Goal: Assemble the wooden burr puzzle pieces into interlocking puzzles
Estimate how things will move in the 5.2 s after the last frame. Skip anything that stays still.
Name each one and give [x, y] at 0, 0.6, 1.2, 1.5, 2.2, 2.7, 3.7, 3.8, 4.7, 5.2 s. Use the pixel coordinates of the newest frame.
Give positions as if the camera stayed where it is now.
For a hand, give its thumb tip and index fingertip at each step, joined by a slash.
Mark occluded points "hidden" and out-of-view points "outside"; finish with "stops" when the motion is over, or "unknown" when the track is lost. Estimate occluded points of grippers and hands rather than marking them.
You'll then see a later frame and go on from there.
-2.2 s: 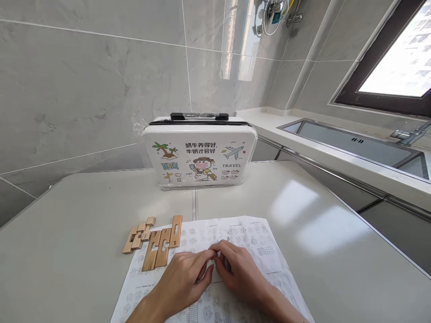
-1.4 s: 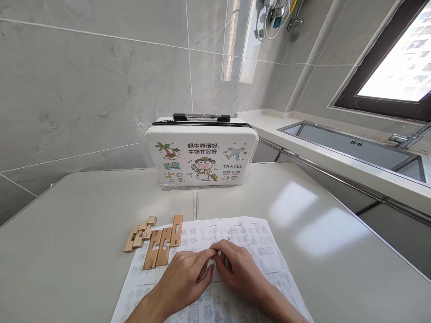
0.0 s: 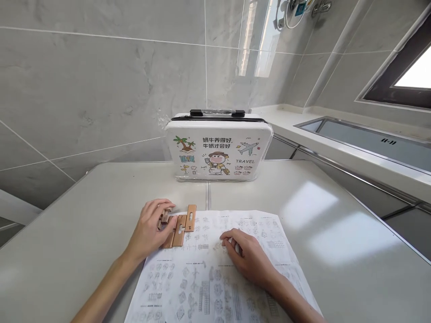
light notched wooden block: hidden hidden hidden [215, 243] [218, 234] [219, 239] [221, 244] [221, 244] [212, 226] [215, 228]
light notched wooden block: [165, 216] [160, 209] [232, 248] [232, 246] [231, 232] [223, 235] [219, 234] [219, 235] [211, 220] [214, 222]
left hand: [175, 216]/[177, 208] [168, 212]/[164, 202] [248, 266]/[241, 233] [231, 273]/[228, 229] [226, 254]/[220, 222] [226, 253]/[220, 222] [229, 262]/[224, 228] [229, 264]/[224, 229] [220, 240]/[211, 214] [224, 243]/[213, 215]
right hand: [228, 242]/[222, 243] [229, 242]/[222, 244] [246, 222]/[242, 222] [242, 227]/[237, 226] [236, 242]/[233, 239] [231, 237]/[226, 236] [229, 235]/[230, 235] [230, 236]/[231, 235] [227, 244]/[228, 237] [229, 240]/[225, 235]

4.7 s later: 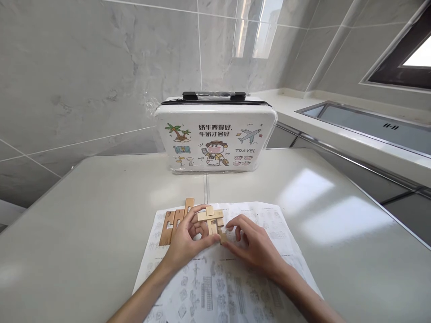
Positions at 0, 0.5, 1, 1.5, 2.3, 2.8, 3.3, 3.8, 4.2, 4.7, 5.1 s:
light notched wooden block: [211, 222] [214, 224] [216, 229] [220, 234] [221, 236] [223, 237] [248, 202] [263, 201] stops
light notched wooden block: [223, 238] [227, 231] [229, 230] [227, 231] [225, 232] [225, 240] [248, 206] [263, 203] stops
light notched wooden block: [209, 215] [213, 217] [215, 221] [216, 225] [217, 226] [219, 235] [249, 201] [266, 200] stops
flat wooden piece with C-shaped notch: [166, 228] [166, 228] [166, 228] [166, 228] [166, 228] [166, 228] [166, 228] [166, 228] [177, 231] [190, 235] [201, 238]
flat wooden piece with C-shaped notch: [177, 223] [177, 223] [177, 223] [177, 223] [177, 223] [177, 223] [177, 223] [177, 223] [178, 218] [186, 221] [206, 241]
flat wooden piece with closed slot: [189, 208] [189, 208] [189, 208] [189, 208] [189, 208] [189, 208] [189, 208] [189, 208] [188, 213] [194, 219] [217, 236]
left hand: [220, 236]/[209, 208] [225, 239]/[212, 209] [227, 240]/[215, 213] [229, 247]/[222, 218] [228, 254]/[221, 217] [228, 256]/[227, 221] [229, 251]/[222, 211] [217, 239]/[221, 225] [192, 215]/[193, 201] [201, 228]/[201, 205] [220, 259]/[219, 213]
right hand: [227, 239]/[228, 232] [229, 235]/[224, 230] [231, 232]/[227, 230] [233, 234]/[224, 229] [230, 233]/[227, 232] [230, 233]/[239, 251] [248, 208]/[248, 215] [262, 203]/[264, 204] [257, 206]/[260, 212] [251, 209]/[256, 218] [241, 217]/[242, 222]

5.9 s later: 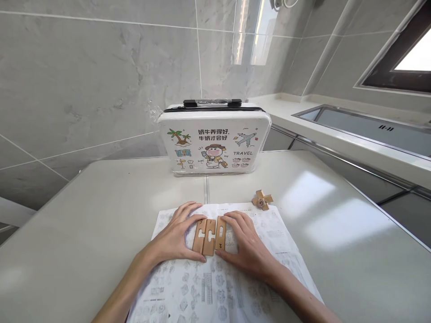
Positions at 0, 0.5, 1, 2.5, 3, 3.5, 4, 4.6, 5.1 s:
flat wooden piece with C-shaped notch: [199, 236] [194, 230] [187, 212] [216, 231] [215, 231] [216, 234] [218, 235] [225, 235] [225, 234]
flat wooden piece with closed slot: [221, 233] [224, 227] [225, 226] [230, 224] [228, 228] [224, 233] [220, 236] stops
left hand: [204, 264]/[208, 221] [195, 231]/[187, 220] [189, 216]/[184, 222] [210, 227]/[208, 240] [210, 226]/[209, 239] [212, 229]/[218, 241] [214, 231]/[218, 244] [214, 231]/[215, 244] [215, 231]/[215, 244]
right hand: [220, 251]/[219, 220] [223, 240]/[227, 215] [224, 240]/[228, 214] [233, 246]/[226, 209] [230, 254]/[225, 211] [224, 258]/[222, 214] [222, 262]/[219, 217] stops

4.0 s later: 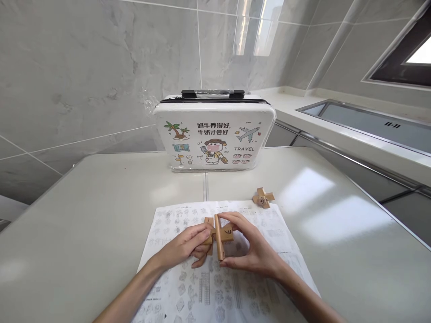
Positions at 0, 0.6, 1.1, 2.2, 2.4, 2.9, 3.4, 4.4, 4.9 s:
flat wooden piece with C-shaped notch: [217, 235] [224, 235] [224, 234] [202, 204] [205, 205] [205, 206] [204, 208] [219, 224] [223, 227]
flat wooden piece with C-shaped notch: [208, 236] [208, 236] [208, 236] [208, 236] [208, 239] [213, 240] [225, 223] [225, 234] [226, 234]
flat wooden piece with closed slot: [219, 237] [218, 238] [218, 237] [201, 209] [203, 211] [204, 210] [204, 210] [219, 227] [224, 230]
left hand: [213, 231]/[217, 243] [213, 231]/[214, 244] [214, 231]/[213, 244] [198, 211]/[196, 224] [199, 212]/[197, 224] [200, 213]/[201, 224] [205, 217]/[211, 220] [223, 236]/[223, 245] [225, 246]/[227, 256]
right hand: [220, 263]/[218, 216] [219, 265]/[219, 215] [218, 264]/[220, 216] [217, 265]/[205, 236] [214, 269]/[202, 234] [216, 260]/[206, 239] [224, 236]/[228, 212] [221, 250]/[223, 213] [224, 248]/[225, 215]

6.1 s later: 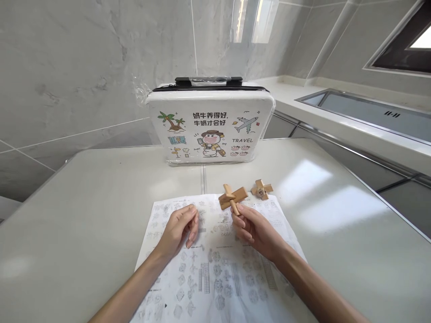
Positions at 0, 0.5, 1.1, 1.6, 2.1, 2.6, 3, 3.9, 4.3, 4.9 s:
flat wooden piece with C-shaped notch: [233, 198] [240, 194] stops
flat wooden piece with C-shaped notch: [232, 200] [240, 195] stops
flat wooden piece with closed slot: [233, 198] [241, 194] stops
left hand: [197, 207]/[194, 227] [200, 211]/[191, 228] [194, 209]/[186, 226] [179, 201]/[172, 218] [147, 207]/[140, 223] [151, 215]/[142, 227] [152, 215]/[144, 228] stops
right hand: [236, 204]/[241, 220] [244, 198]/[243, 206] [241, 199]/[233, 205] [236, 206]/[231, 213] [230, 219]/[226, 223] [235, 223]/[233, 232] [253, 203]/[256, 224] [264, 190]/[255, 204] [262, 190]/[256, 199] [263, 190]/[260, 198]

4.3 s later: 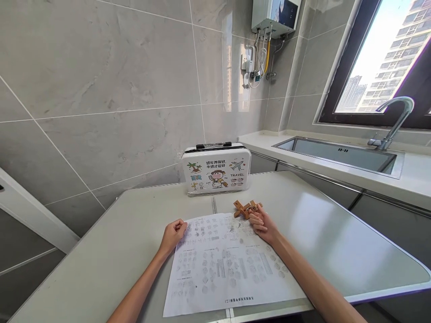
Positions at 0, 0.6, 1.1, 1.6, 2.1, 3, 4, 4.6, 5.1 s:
light notched wooden block: [255, 208] [258, 204] [235, 209] [220, 216] [221, 225] [221, 218] [216, 217] [210, 212] [210, 222]
light notched wooden block: [255, 210] [258, 205] [235, 212] [219, 219] [220, 227] [223, 223] [219, 223] stops
light notched wooden block: [257, 207] [260, 203] [235, 209] [223, 217] [225, 226] [223, 218] [226, 215] [227, 214] [227, 221]
left hand: [188, 223]/[183, 232] [189, 223]/[184, 233] [218, 220]/[218, 216] [221, 223]/[228, 217] [221, 235]/[229, 221] [227, 230]/[224, 214] [218, 222]/[220, 218] [211, 217]/[209, 219] [212, 224]/[209, 229]
right hand: [256, 204]/[254, 211] [256, 202]/[256, 210] [233, 217]/[235, 224] [218, 227]/[223, 233] [220, 234]/[223, 239] [227, 222]/[225, 219] [228, 220]/[227, 217] [229, 219]/[230, 219] [231, 225]/[232, 224]

